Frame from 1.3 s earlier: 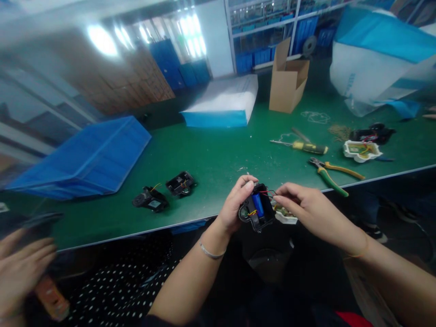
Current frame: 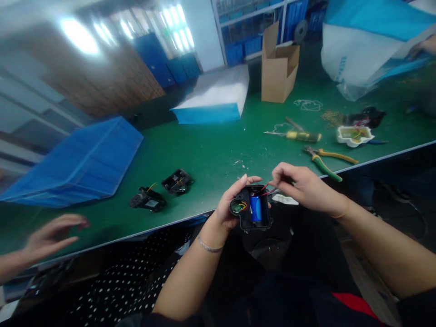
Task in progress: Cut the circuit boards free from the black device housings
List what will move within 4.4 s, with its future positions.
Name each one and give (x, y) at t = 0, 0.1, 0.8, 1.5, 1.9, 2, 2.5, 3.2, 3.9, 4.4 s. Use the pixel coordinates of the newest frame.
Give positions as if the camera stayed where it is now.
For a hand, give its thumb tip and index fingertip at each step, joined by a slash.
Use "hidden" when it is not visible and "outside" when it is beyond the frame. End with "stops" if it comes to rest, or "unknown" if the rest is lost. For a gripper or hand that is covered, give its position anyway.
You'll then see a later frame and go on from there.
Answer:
black device housing: (252, 207) (253, 206) (248, 191) (242, 161) (249, 160) (252, 158) (269, 162) (255, 158) (246, 166) (240, 163)
white-framed circuit board with wired battery: (285, 198) (279, 195) (266, 222) (269, 197) (268, 194) (272, 196) (287, 200) (340, 207) (285, 216) (334, 201)
left hand: (246, 176)/(261, 180) (247, 176)/(260, 180) (255, 178)/(245, 168) (251, 163)/(249, 158) (258, 163)/(256, 153) (263, 162)/(259, 149) (279, 158)/(275, 157) (273, 148)/(266, 152) (249, 149)/(247, 151) (240, 147)/(239, 148)
right hand: (273, 183)/(271, 185) (277, 184)/(267, 188) (286, 193)/(290, 211) (282, 148)/(267, 151) (290, 149)/(282, 159) (294, 152)/(286, 165) (308, 156)/(299, 178) (353, 182)/(343, 202) (262, 187)/(271, 210) (357, 182)/(361, 216)

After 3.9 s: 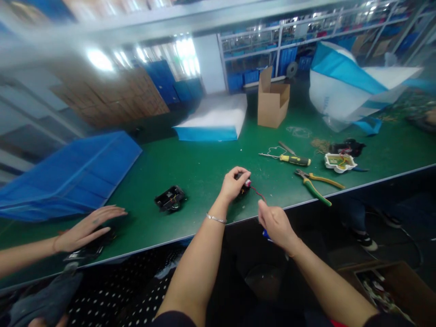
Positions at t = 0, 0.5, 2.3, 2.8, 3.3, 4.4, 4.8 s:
black device housing: (242, 186) (236, 184) (188, 187) stops
white-framed circuit board with wired battery: (278, 242) (323, 229) hidden hidden hidden hidden hidden
black device housing: (348, 147) (348, 147) (348, 147) (348, 147) (351, 140) (240, 182) (246, 183)
white-framed circuit board with wired battery: (339, 163) (339, 163) (339, 163) (334, 158) (360, 123) (274, 191) (275, 192)
left hand: (245, 171)/(243, 172) (237, 168)/(235, 169) (206, 190)/(209, 176) (238, 187)/(238, 174) (249, 185)/(253, 179) (243, 189)/(247, 176) (248, 189)/(257, 180)
right hand: (256, 210)/(264, 234) (342, 211)/(349, 246) (340, 228)/(332, 223) (325, 163)/(347, 149) (360, 121)/(359, 122) (278, 202)/(267, 178) (276, 202)/(271, 183)

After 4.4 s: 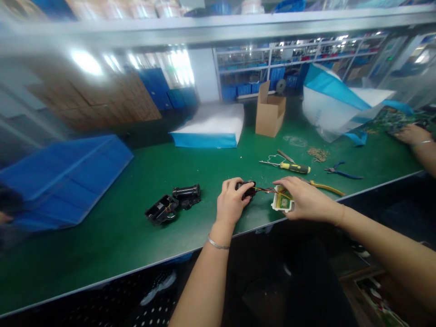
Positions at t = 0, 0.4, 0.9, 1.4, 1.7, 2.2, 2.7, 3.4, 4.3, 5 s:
white-framed circuit board with wired battery: (283, 199) (281, 200) (273, 196) (276, 204) stops
yellow and green cutting pliers: (326, 188) (326, 188) (326, 188) (326, 188) (326, 188) (310, 203) (277, 223) (271, 220) (267, 220) (268, 222)
left hand: (248, 198)/(253, 183) (254, 197)/(263, 187) (250, 197)/(257, 180) (255, 197)/(258, 178) (255, 200)/(258, 178) (254, 200)/(254, 179) (253, 200)/(246, 176) (251, 201)/(245, 176) (252, 200)/(242, 177) (252, 200)/(243, 179)
right hand: (286, 210)/(274, 185) (282, 210)/(276, 190) (282, 209)/(264, 197) (279, 217)/(267, 205) (301, 195)/(307, 179) (311, 194)/(294, 196) (273, 210)/(261, 217) (270, 208)/(258, 216) (267, 209)/(257, 211) (261, 214)/(257, 213)

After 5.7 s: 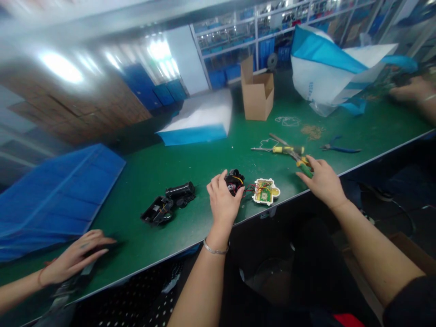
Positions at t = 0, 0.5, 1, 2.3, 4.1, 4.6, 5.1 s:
black device housing: (234, 182) (233, 183) (225, 179) (225, 181) hidden (237, 172) (238, 171)
white-framed circuit board with wired battery: (266, 192) (260, 194) (278, 188) (270, 176) stops
yellow and green cutting pliers: (302, 162) (307, 171) stops
left hand: (241, 188)/(226, 171) (234, 193)/(225, 169) (230, 188)/(219, 169) (229, 191)/(222, 169) unknown
right hand: (298, 172)/(306, 157) (254, 204)/(252, 181) (273, 196)/(271, 179) (232, 190)/(228, 190) (241, 190)/(243, 193) (241, 192)/(245, 198) (249, 208)/(261, 214)

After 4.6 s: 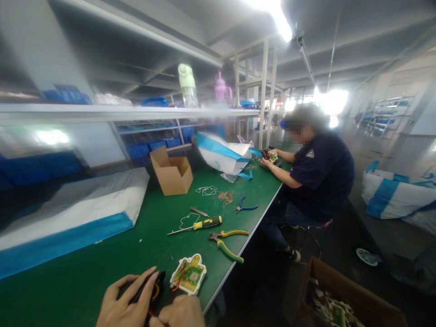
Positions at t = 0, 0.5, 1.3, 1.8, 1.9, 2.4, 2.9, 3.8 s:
black device housing: (144, 289) (144, 290) (141, 302) (116, 317) (113, 319) outside outside outside
white-framed circuit board with wired battery: (189, 274) (189, 274) (181, 289) (181, 290) (176, 294) (180, 291) (180, 291) (192, 277)
left hand: (142, 297)/(159, 271) (146, 292)/(160, 273) (141, 291)/(143, 285) (105, 299)/(113, 302) (103, 301)/(111, 302) outside/(80, 326) (110, 308)/(116, 321) (114, 304)/(115, 315)
right hand: outside outside outside (185, 292)/(188, 309) (173, 287)/(173, 300) outside (123, 323)/outside (189, 217)/(195, 234)

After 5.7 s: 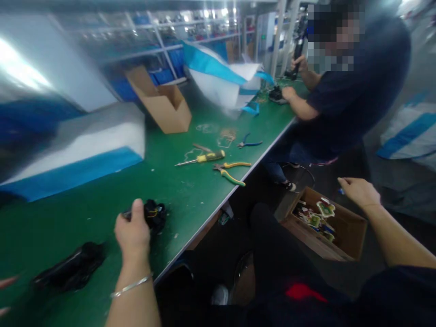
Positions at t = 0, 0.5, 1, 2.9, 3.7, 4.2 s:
black device housing: (150, 218) (129, 231) (115, 240) (59, 285) outside outside
black device housing: hidden hidden hidden (209, 139) (223, 128) (222, 96)
white-framed circuit board with wires: hidden hidden hidden (219, 133) (224, 122) (226, 116)
left hand: (138, 204)/(138, 213) (138, 205)/(142, 213) (144, 209)/(148, 214) (98, 261)/(81, 250) unknown
right hand: (337, 179)/(338, 182) (243, 178)/(242, 171) unknown

